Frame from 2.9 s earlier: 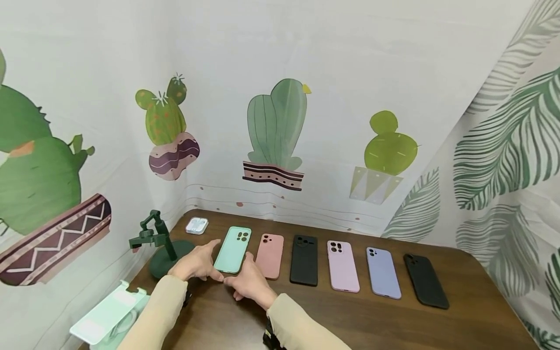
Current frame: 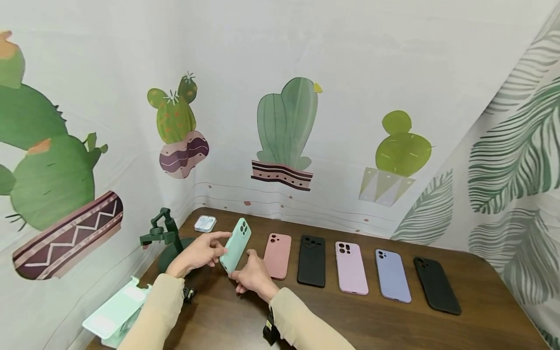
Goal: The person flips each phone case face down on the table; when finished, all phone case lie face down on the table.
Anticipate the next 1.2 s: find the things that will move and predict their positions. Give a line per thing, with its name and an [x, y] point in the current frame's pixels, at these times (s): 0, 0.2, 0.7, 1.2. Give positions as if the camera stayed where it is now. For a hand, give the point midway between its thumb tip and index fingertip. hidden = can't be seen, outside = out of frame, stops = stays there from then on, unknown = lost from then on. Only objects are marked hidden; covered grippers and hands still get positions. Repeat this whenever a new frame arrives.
left hand: [230, 244] [228, 244] [226, 252] [226, 260]

